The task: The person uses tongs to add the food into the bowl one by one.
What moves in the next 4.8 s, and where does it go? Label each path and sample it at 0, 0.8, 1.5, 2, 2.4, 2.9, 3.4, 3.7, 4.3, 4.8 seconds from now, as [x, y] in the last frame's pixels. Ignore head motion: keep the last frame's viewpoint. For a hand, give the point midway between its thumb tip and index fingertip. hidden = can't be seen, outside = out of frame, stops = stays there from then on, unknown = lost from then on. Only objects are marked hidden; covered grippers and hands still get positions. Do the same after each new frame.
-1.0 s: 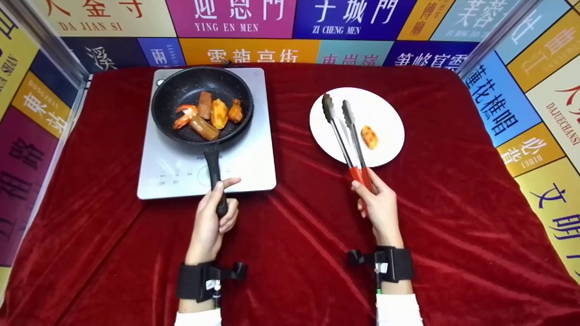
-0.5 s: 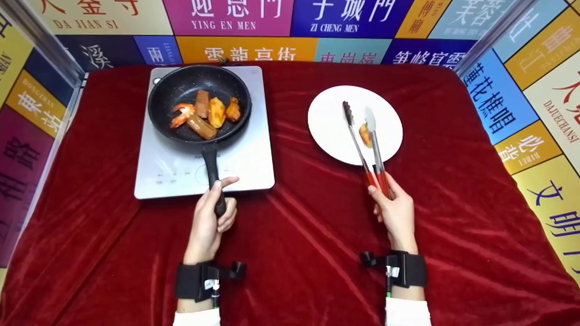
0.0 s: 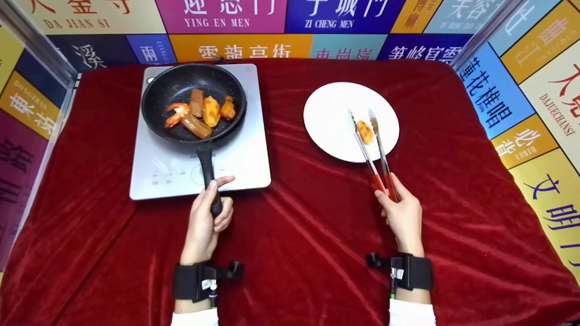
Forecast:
orange chicken wing: [364, 132] [364, 132] [370, 132] [370, 134] [358, 132] [358, 132] [351, 132] [349, 132] [352, 132] [349, 128]

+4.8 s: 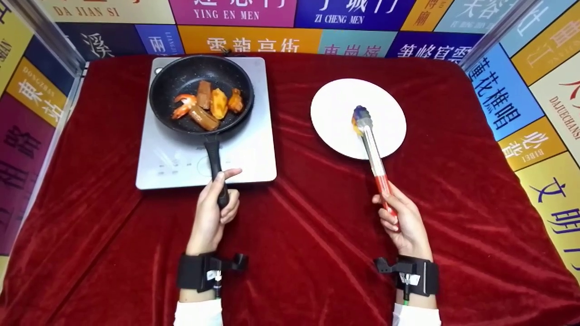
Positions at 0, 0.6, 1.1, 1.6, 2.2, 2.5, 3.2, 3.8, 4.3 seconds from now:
metal tongs with red handles: [376, 160] [363, 147] [320, 134] [277, 114] [252, 101] [249, 101] [244, 103] [285, 122] [312, 158]
orange chicken wing: [357, 124] [340, 103] [289, 93] [242, 78] [216, 66] [213, 67] [216, 87] stops
right hand: [388, 182] [380, 178] [342, 164] [302, 138] [277, 121] [271, 120] [271, 123] [304, 146] [332, 179]

